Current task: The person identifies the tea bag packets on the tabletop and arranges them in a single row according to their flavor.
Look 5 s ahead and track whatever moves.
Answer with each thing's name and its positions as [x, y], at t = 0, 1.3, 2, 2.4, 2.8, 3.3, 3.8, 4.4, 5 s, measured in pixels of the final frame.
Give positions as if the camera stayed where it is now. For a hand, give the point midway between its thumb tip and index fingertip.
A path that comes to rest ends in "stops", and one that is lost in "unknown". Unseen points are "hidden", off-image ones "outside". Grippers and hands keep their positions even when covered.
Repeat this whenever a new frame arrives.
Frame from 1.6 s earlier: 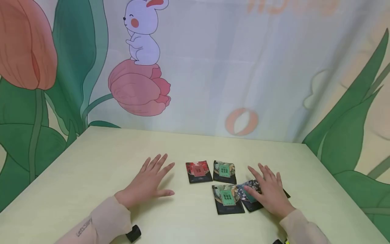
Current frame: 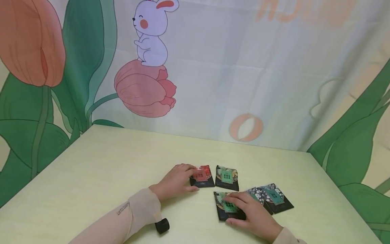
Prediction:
red and black tea packet: [202, 176] [199, 179] [196, 182] [193, 185] [189, 189] [183, 193] [177, 198] [169, 202] [168, 203]
left hand: [199, 176] [196, 179] [192, 182] [189, 186] [185, 190] [180, 195] [172, 200] [164, 204] [163, 205]

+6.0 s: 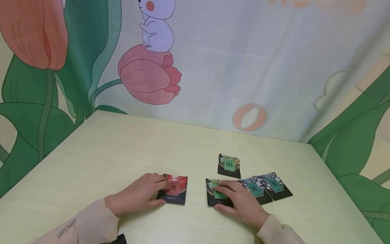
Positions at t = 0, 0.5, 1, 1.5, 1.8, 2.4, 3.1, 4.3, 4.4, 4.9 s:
light green and black tea packet: [220, 192] [214, 193] [206, 192] [200, 192] stops
right hand: [212, 191] [206, 191] [199, 190] [194, 190] [193, 190] [207, 174] [218, 164] unknown

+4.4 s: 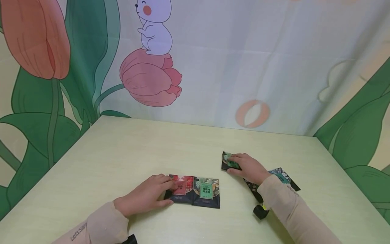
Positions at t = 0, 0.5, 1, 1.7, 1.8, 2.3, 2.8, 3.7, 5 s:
light green and black tea packet: [232, 163] [230, 164] [230, 166] [228, 171] [228, 172] [229, 177] [231, 181] [232, 189] [232, 194]
right hand: [225, 162] [224, 163] [223, 164] [222, 170] [222, 171] [223, 176] [225, 180] [226, 188] [228, 189]

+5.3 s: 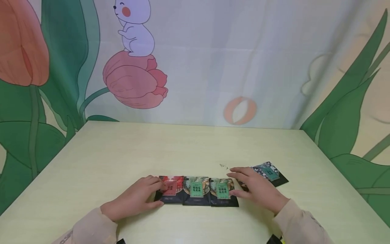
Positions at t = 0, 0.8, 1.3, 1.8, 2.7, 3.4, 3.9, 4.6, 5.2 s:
teal floral tea packet: [250, 180] [249, 182] [250, 182] [250, 182] [248, 183] [248, 185] [248, 187] [248, 190] [247, 191]
right hand: [226, 179] [243, 176] [243, 181] [242, 182] [242, 184] [242, 185] [242, 186] [240, 189] [239, 190]

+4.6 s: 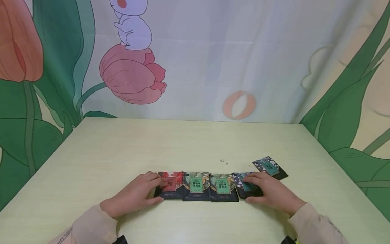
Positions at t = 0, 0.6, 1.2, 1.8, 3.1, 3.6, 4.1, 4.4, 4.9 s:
teal floral tea packet: [270, 168] [270, 168] [270, 168] [269, 169] [269, 169] [269, 171] [269, 174] [269, 175] [269, 178]
right hand: [240, 184] [239, 186] [246, 175] [255, 165] [257, 165] [257, 166] [256, 168] stops

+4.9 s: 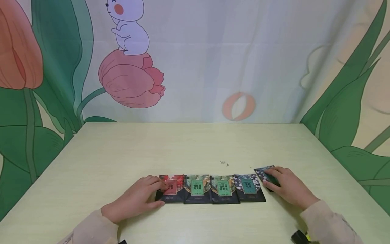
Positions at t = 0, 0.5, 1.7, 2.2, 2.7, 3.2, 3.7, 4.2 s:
teal floral tea packet: [270, 178] [270, 182] [270, 187] [271, 186] [271, 188] [271, 188] [272, 188] hidden
right hand: [258, 172] [259, 174] [259, 178] [256, 181] stops

